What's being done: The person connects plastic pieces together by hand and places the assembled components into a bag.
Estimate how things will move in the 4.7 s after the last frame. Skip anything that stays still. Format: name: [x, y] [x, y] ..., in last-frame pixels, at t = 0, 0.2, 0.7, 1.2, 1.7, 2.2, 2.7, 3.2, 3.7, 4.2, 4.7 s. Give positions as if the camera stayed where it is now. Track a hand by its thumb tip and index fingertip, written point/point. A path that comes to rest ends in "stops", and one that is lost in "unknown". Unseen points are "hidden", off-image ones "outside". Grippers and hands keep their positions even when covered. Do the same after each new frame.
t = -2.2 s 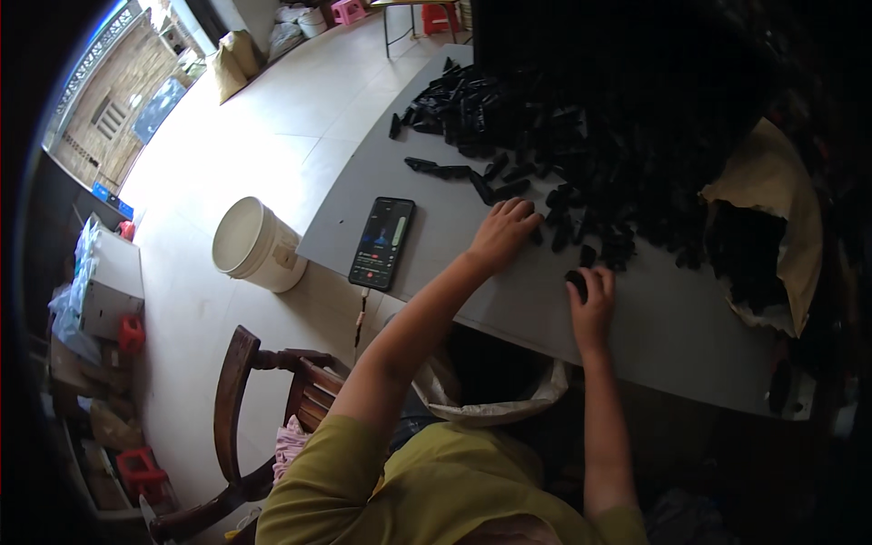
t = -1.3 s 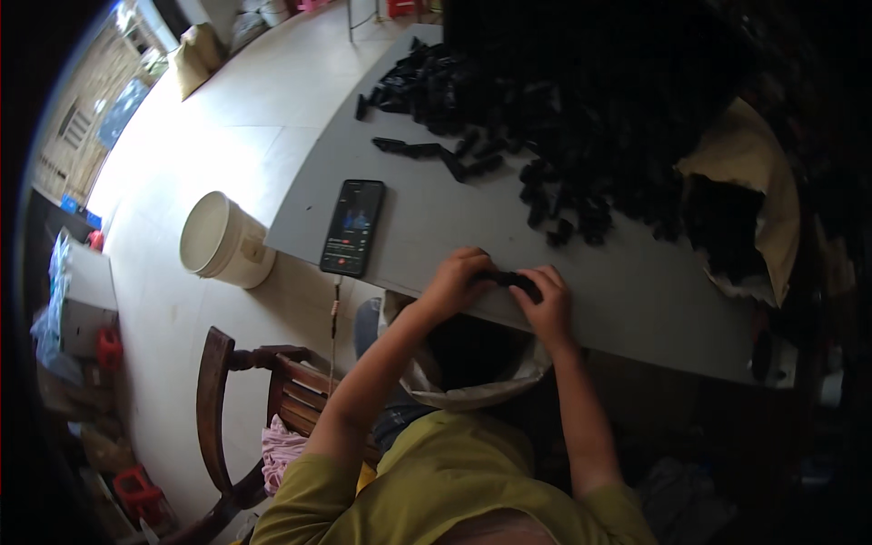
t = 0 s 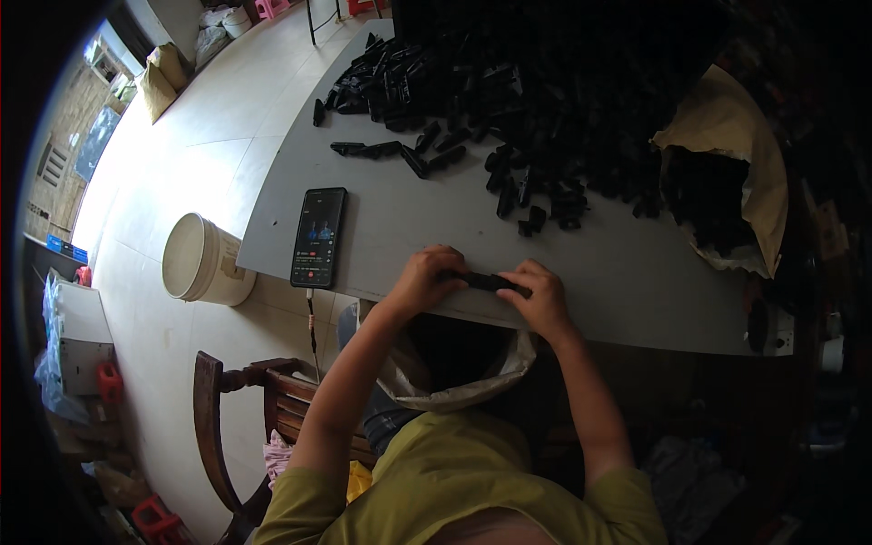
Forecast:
long black plastic piece: [477, 281] [465, 282] [462, 305] hidden hidden hidden hidden hidden hidden hidden hidden
short black plastic piece: [512, 286] [498, 288] [478, 310] hidden hidden hidden hidden hidden hidden hidden hidden
long black plastic piece: hidden hidden hidden hidden hidden hidden [449, 272] [472, 301] [454, 304] hidden hidden
short black plastic piece: hidden hidden hidden hidden [524, 237] [499, 271] [502, 287] [506, 307] hidden hidden hidden
long black plastic piece: hidden hidden hidden hidden hidden [446, 233] [420, 244] [420, 244] [420, 244] [431, 242] [464, 290]
short black plastic piece: hidden hidden hidden hidden hidden [498, 256] [498, 256] [498, 256] [498, 256] [529, 258] [500, 297]
long black plastic piece: hidden hidden hidden hidden [493, 184] [471, 202] stops
long black plastic piece: hidden hidden hidden hidden [458, 182] [445, 194] stops
left hand: [460, 286]/[463, 268] [458, 292]/[461, 277] [446, 313]/[448, 298] [522, 190]/[520, 158] [487, 216]/[496, 196] [443, 242]/[431, 229] [456, 302]/[462, 281] [460, 308]/[463, 290] [460, 313]/[458, 296] [432, 254]/[424, 243] [448, 297]/[452, 278]
right hand: [500, 291]/[500, 271] [484, 292]/[484, 273] [506, 244]/[513, 231] [511, 237]/[521, 225] [516, 236]/[526, 222] [492, 270]/[503, 258] [494, 286]/[509, 279] [491, 313]/[496, 293] [476, 302]/[483, 281] [528, 258]/[526, 240] [485, 300]/[489, 282]

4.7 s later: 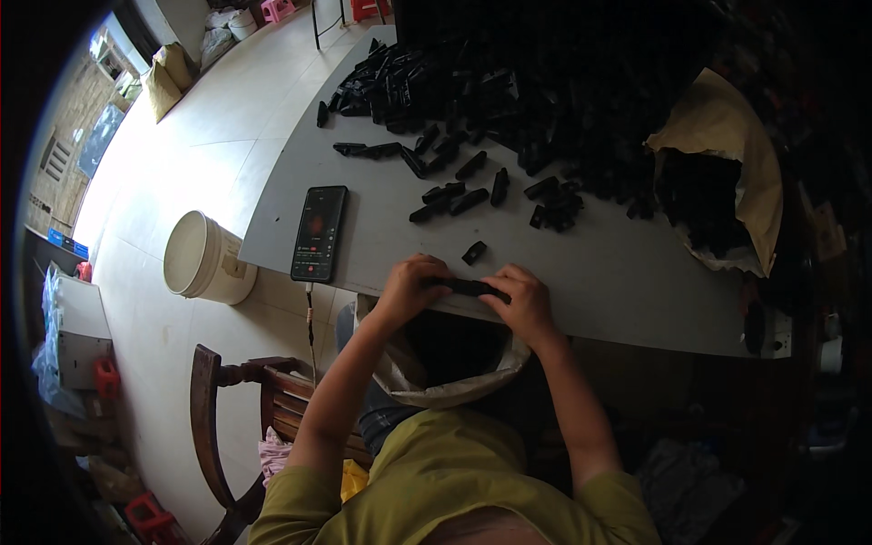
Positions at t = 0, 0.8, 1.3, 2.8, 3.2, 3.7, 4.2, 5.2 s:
long black plastic piece: [469, 202] [469, 202] [469, 202] [469, 202] [475, 228] [468, 272] [471, 279] [461, 278]
short black plastic piece: hidden hidden hidden [535, 208] [528, 236] [504, 273] [512, 282] [499, 281]
left hand: [444, 293]/[449, 275] [109, 272]/[178, 85] [394, 189]/[405, 147] [461, 251]/[457, 237] [468, 232]/[466, 219] [456, 283]/[461, 264] [456, 285]/[461, 270] [461, 286]/[464, 271]
right hand: [481, 297]/[485, 279] [484, 273]/[481, 254] [488, 263]/[475, 246] [524, 212]/[540, 209] [520, 239]/[531, 233] [489, 276]/[489, 255] [501, 291]/[499, 270] [488, 289]/[486, 269]

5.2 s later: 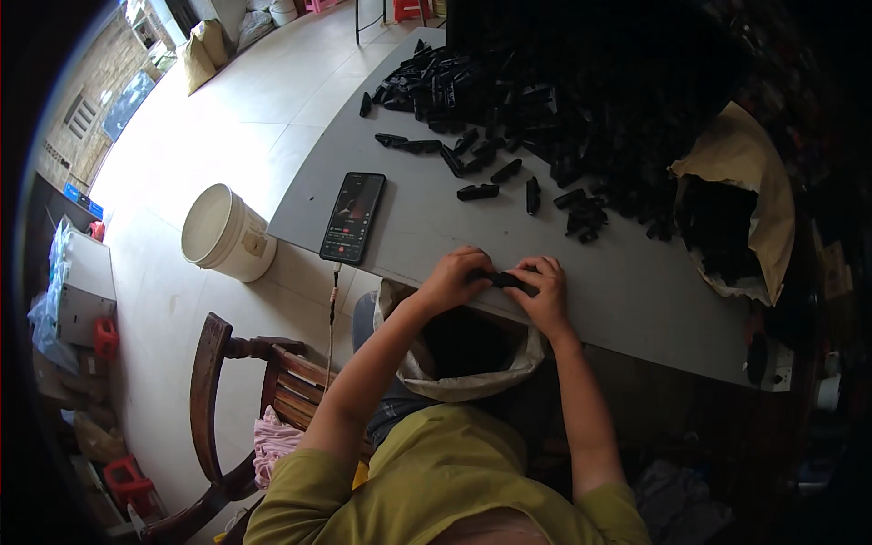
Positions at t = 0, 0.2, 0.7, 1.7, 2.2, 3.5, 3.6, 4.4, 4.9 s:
long black plastic piece: [477, 192] [477, 192] [477, 192] [496, 252] [492, 279] hidden hidden hidden hidden
short black plastic piece: hidden hidden hidden [561, 274] [527, 289] hidden hidden hidden hidden
long black plastic piece: [533, 196] [533, 196] [533, 196] [533, 196] [533, 196] hidden hidden [526, 280] [498, 285]
short black plastic piece: hidden hidden hidden hidden hidden [562, 229] [562, 229] [582, 262] [526, 292]
left hand: [486, 285]/[491, 271] [486, 286]/[491, 273] [486, 286]/[490, 271] [488, 269]/[493, 257] [487, 291]/[492, 275] [508, 170]/[498, 133] [504, 176]/[499, 147] [510, 280]/[516, 265] [490, 294]/[494, 277]
right hand: [510, 292]/[511, 272] [509, 291]/[511, 272] [511, 291]/[514, 273] [551, 273]/[557, 259] [518, 295]/[521, 280] [553, 238]/[564, 228] [554, 237]/[565, 227] [574, 263]/[577, 251] [513, 287]/[522, 275]

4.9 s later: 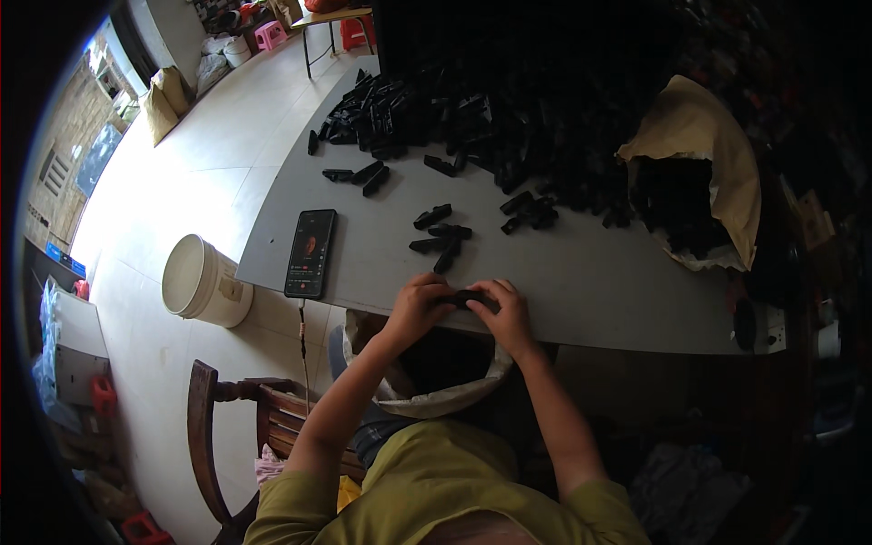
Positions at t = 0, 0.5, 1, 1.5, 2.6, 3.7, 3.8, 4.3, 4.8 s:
long black plastic piece: [455, 298] [454, 302] [451, 327] hidden hidden hidden hidden hidden hidden
short black plastic piece: [485, 301] [488, 310] [469, 331] hidden hidden hidden hidden hidden hidden
long black plastic piece: [447, 258] [447, 258] [447, 258] [460, 275] [465, 317] [465, 317] [465, 317] [465, 317] hidden
short black plastic piece: [512, 225] [512, 225] [510, 226] [516, 271] hidden hidden hidden hidden hidden
long black plastic piece: [429, 245] [429, 245] [429, 245] [429, 245] [436, 245] [453, 284] [453, 284] [453, 282] [449, 273]
short black plastic piece: hidden hidden hidden hidden [542, 228] [494, 277] [492, 279] [487, 287] [480, 301]
left hand: [450, 308]/[451, 292] [454, 310]/[457, 294] [446, 333]/[449, 316] [452, 290]/[449, 267] [431, 251]/[426, 234] [454, 292]/[456, 277] [455, 292]/[456, 277] [454, 290]/[455, 276] [444, 282]/[443, 268]
right hand: [471, 299]/[478, 286] [475, 314]/[480, 301] [511, 232]/[507, 219] [505, 275]/[507, 257] [543, 234]/[545, 218] [476, 271]/[479, 265] [473, 275]/[477, 267] [477, 292]/[474, 280] [471, 311]/[469, 293]

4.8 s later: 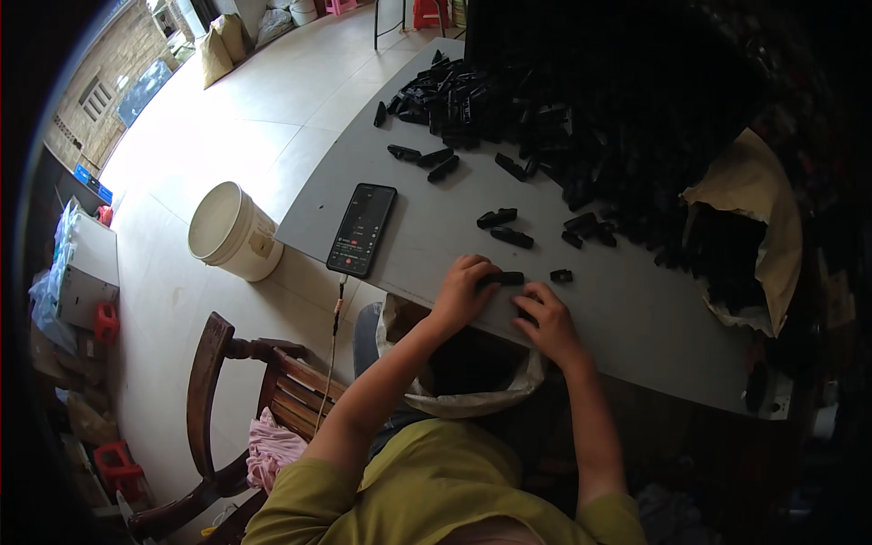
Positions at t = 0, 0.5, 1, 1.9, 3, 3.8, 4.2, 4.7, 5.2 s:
long black plastic piece: [501, 278] [502, 284] [506, 293] [508, 300] [507, 311] stops
short black plastic piece: [526, 312] [536, 315] [555, 291] hidden hidden hidden hidden hidden hidden
long black plastic piece: [512, 237] [512, 237] [512, 237] [512, 237] [502, 277] [511, 294] stops
short black plastic piece: [561, 275] [561, 275] [561, 275] [561, 275] [533, 287] hidden hidden hidden hidden
long black plastic piece: [496, 218] [496, 218] [496, 218] [496, 218] [496, 218] [496, 217] [517, 265] [511, 270] [514, 272]
left hand: [494, 285]/[496, 271] [495, 291]/[498, 276] [496, 298]/[501, 283] [493, 301]/[507, 282] [496, 285]/[504, 271] [484, 224]/[483, 206] [514, 280]/[516, 268] [501, 278]/[504, 265] [506, 280]/[508, 266]
right hand: [514, 320]/[517, 302] [528, 318]/[533, 295] [559, 289]/[555, 274] [519, 300]/[518, 277] [521, 294]/[527, 280] [564, 258]/[570, 242] [568, 256]/[574, 245] [564, 257]/[567, 243] [551, 256]/[553, 250]

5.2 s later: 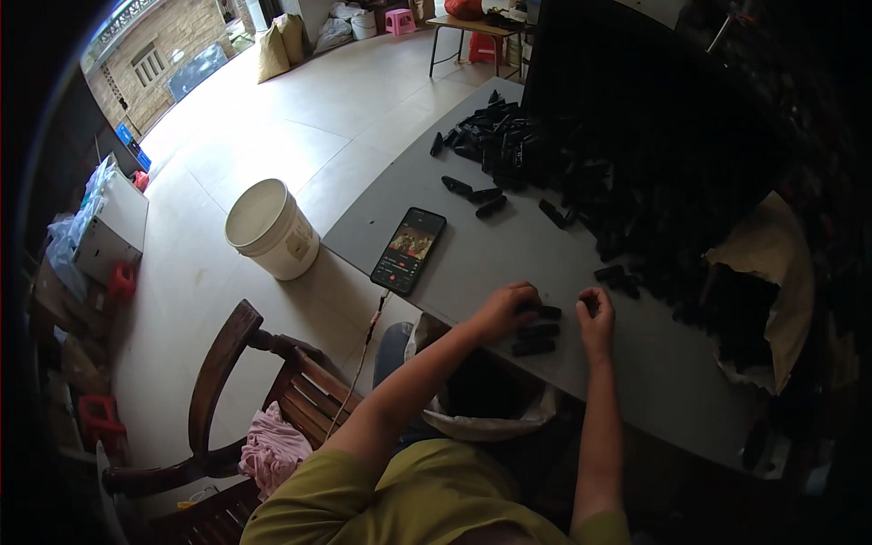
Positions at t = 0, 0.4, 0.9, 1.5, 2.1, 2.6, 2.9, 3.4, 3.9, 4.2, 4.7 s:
short black plastic piece: [590, 302] [568, 309] [592, 309] [565, 316] hidden hidden hidden hidden hidden hidden hidden
left hand: [532, 317]/[536, 305] [533, 317]/[536, 305] [533, 318]/[536, 306] [526, 317]/[532, 304] [504, 349]/[514, 338] [537, 223]/[539, 179] [623, 254]/[644, 215] [589, 267]/[606, 241] [576, 281]/[589, 255] [540, 279]/[554, 257] [518, 236]/[530, 216]
right hand: [576, 300]/[578, 295] [557, 309]/[559, 297] [579, 311]/[588, 298] [555, 324]/[556, 306] [544, 357]/[546, 341] [554, 352]/[561, 337] [551, 354]/[557, 337] [657, 284]/[672, 281] [618, 280]/[633, 275] [585, 277]/[605, 269] [560, 324]/[571, 309]

